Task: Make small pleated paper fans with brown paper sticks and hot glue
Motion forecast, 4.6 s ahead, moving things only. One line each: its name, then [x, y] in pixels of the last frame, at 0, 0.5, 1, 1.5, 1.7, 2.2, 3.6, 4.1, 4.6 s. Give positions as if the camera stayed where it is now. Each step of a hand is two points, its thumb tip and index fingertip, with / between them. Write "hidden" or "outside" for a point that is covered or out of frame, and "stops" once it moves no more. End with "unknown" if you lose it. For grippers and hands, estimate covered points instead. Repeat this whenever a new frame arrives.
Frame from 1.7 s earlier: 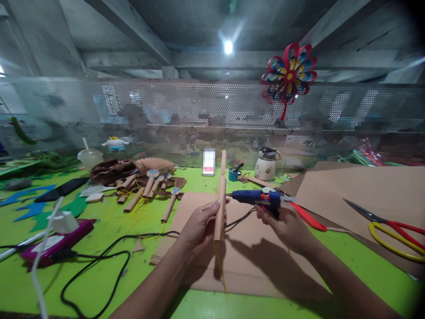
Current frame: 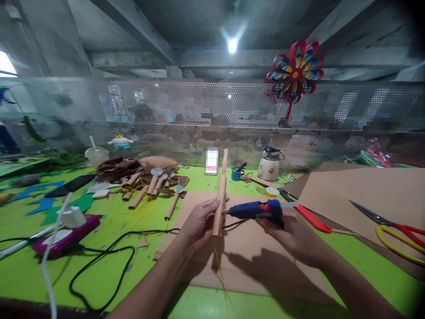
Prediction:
blue hot glue gun: [260, 210] [261, 208] [260, 212] [259, 218] [258, 218] [258, 219] [250, 199] [243, 205] [250, 209]
right hand: [260, 221]/[267, 233] [260, 216]/[269, 230] [259, 222]/[268, 234] [257, 227]/[270, 238] [257, 228]/[270, 239] [258, 229]/[271, 240] [256, 206]/[253, 199] [245, 211]/[243, 215] [226, 233]/[232, 235]

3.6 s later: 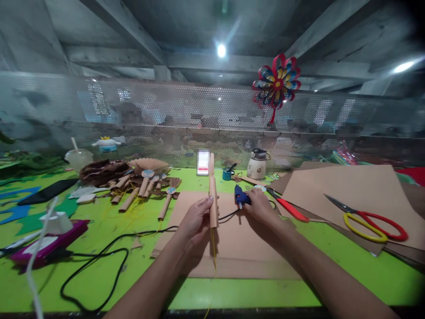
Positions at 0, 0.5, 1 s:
right hand: [245, 203]/[243, 197] [236, 207]/[234, 211] [219, 227]/[224, 229]

